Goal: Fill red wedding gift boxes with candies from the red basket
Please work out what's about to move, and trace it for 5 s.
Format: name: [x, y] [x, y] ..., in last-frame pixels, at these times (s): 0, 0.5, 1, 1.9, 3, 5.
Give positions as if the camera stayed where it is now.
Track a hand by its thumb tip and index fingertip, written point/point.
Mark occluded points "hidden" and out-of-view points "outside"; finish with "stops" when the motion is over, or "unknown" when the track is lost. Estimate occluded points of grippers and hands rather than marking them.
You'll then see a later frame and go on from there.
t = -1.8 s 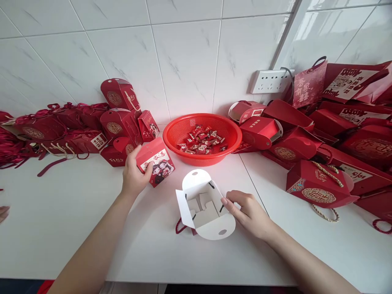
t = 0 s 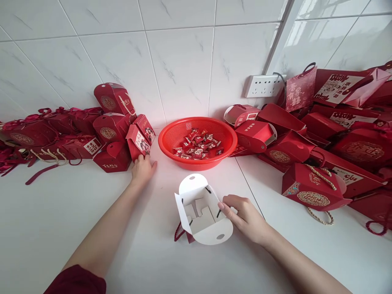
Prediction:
red gift box with red cord handles: [203, 211] [203, 211] [198, 204] [200, 205] [191, 188] [197, 199]
handful of red wrapped candies: hidden hidden hidden hidden [210, 134] [196, 202]
left hand: [156, 161]/[150, 157] [153, 162]/[148, 159] [194, 202]/[204, 191] [183, 206]/[177, 171] [181, 190]/[167, 165] [185, 204]/[181, 171]
right hand: [219, 203]/[234, 215] [220, 203]/[235, 216] [212, 200]/[226, 210] unknown

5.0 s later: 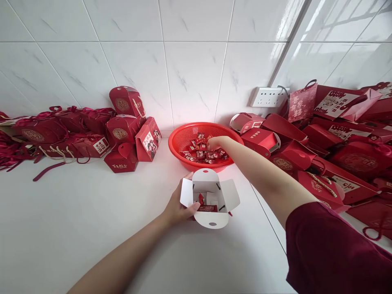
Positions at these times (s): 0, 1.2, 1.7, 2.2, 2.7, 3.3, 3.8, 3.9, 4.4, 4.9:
red gift box with red cord handles: [208, 200] [220, 197] [220, 196] [219, 196] [223, 198] [227, 205] [225, 200] [225, 201] [221, 205] [133, 139]
red and black wrapped candies: [212, 148] [229, 190] [229, 187] [223, 181] [216, 204] hidden hidden hidden hidden hidden
left hand: [200, 203]/[194, 173] [202, 199]/[198, 173] [201, 199]/[196, 172] [201, 198]/[196, 173] [199, 217]/[196, 172] [211, 233]/[213, 185] [214, 222]/[205, 182] [214, 222]/[208, 183] [214, 231]/[222, 210] [132, 151]/[115, 136]
right hand: [201, 141]/[200, 139] [245, 197]/[225, 192] [244, 191]/[227, 190] [234, 189]/[222, 184] [235, 172]/[227, 165] [250, 221]/[231, 185] [229, 205]/[230, 183] [229, 204]/[226, 182] [230, 205]/[220, 199] [235, 202]/[230, 190]

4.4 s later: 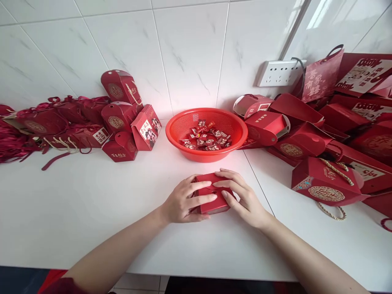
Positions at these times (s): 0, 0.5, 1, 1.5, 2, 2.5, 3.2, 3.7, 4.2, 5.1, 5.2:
red gift box with red cord handles: [211, 194] [108, 123] [110, 133] [106, 129] stops
red gift box with gold rope handles: [327, 183] [327, 183] [327, 183] [327, 183] [321, 175] [291, 170] [247, 148] [207, 197] [205, 190] [208, 184] [207, 183]
left hand: [208, 218]/[216, 198] [116, 138]/[94, 120] [116, 132]/[103, 123] [159, 157]/[150, 143] [198, 196]/[208, 180] unknown
right hand: [226, 193]/[214, 187] [230, 190]/[225, 178] [226, 190]/[219, 182] [227, 186]/[220, 178] [333, 156]/[350, 159] [311, 164]/[315, 160] [266, 175]/[254, 158] [235, 194]/[217, 188] [224, 202]/[218, 205] [231, 201]/[232, 203] [232, 205]/[235, 206]

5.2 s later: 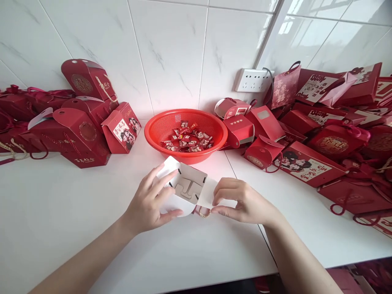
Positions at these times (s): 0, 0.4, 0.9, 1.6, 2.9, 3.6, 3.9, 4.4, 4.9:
handful of red wrapped candies: hidden hidden hidden [198, 142] [190, 189] stops
left hand: [182, 210]/[174, 196] [179, 206]/[174, 194] [181, 202]/[174, 195] [178, 204]/[176, 174] [181, 202]/[180, 173] stops
right hand: [213, 209]/[216, 210] [205, 194]/[196, 176] [210, 176]/[223, 189] [197, 149]/[198, 146] [204, 145]/[199, 150] [195, 137]/[196, 136] [195, 154]/[181, 148] [199, 151]/[203, 149] [201, 138]/[193, 134]

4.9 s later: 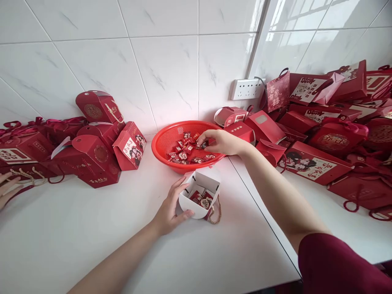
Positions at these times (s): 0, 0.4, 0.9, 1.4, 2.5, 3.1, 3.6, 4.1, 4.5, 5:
red gift box with gold rope handles: [200, 196] [202, 196] [213, 206] [213, 212] [212, 222] [209, 208] [208, 214] [205, 214] [203, 206] [202, 207]
red wrapped candy: [203, 144] [211, 206] [211, 206] [211, 206] [237, 200] [200, 201] stops
red wrapped candy: hidden hidden hidden hidden hidden hidden hidden hidden [209, 158] [210, 141]
left hand: [193, 212]/[189, 184] [193, 213]/[191, 188] [196, 235]/[203, 221] [194, 227]/[203, 222] [197, 240]/[204, 235] [191, 217]/[198, 216] [196, 229]/[201, 230] [190, 220]/[197, 223] [184, 214]/[194, 214] [184, 220]/[194, 215]
right hand: [207, 149]/[199, 146] [218, 172]/[213, 173] [234, 197]/[228, 187] [246, 210]/[231, 202] [254, 210]/[245, 196] [232, 193]/[231, 188] [225, 216]/[220, 219] [199, 214]/[203, 218] [212, 162]/[208, 160] [211, 142]/[206, 141]

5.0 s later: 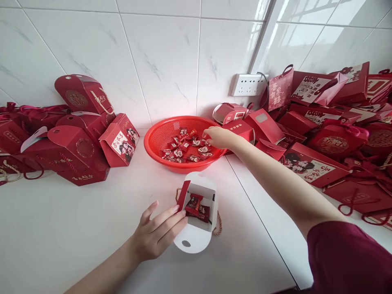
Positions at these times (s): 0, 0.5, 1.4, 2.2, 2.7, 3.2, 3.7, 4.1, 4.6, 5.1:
red gift box with gold rope handles: [197, 212] [194, 209] [197, 207] [206, 223] [204, 215] [201, 215] [198, 218] [197, 217] [197, 217] [193, 216]
orange-red wrapped candy: hidden hidden [191, 189] [213, 220] hidden hidden hidden hidden hidden hidden
left hand: [176, 227]/[187, 221] [172, 223]/[178, 216] [179, 220]/[187, 212] [190, 235]/[194, 240] [186, 231]/[197, 226] [181, 222]/[195, 214] [183, 230]/[190, 221] [187, 230]/[194, 207] [192, 235]/[195, 208] [188, 243]/[192, 209]
right hand: [208, 140]/[203, 139] [189, 141]/[188, 137] [216, 184]/[194, 180] [240, 217]/[228, 180] [218, 208]/[209, 195] [217, 215]/[206, 205] [216, 260]/[201, 205] [211, 244]/[199, 211] [212, 247]/[201, 220] [214, 238]/[202, 216]

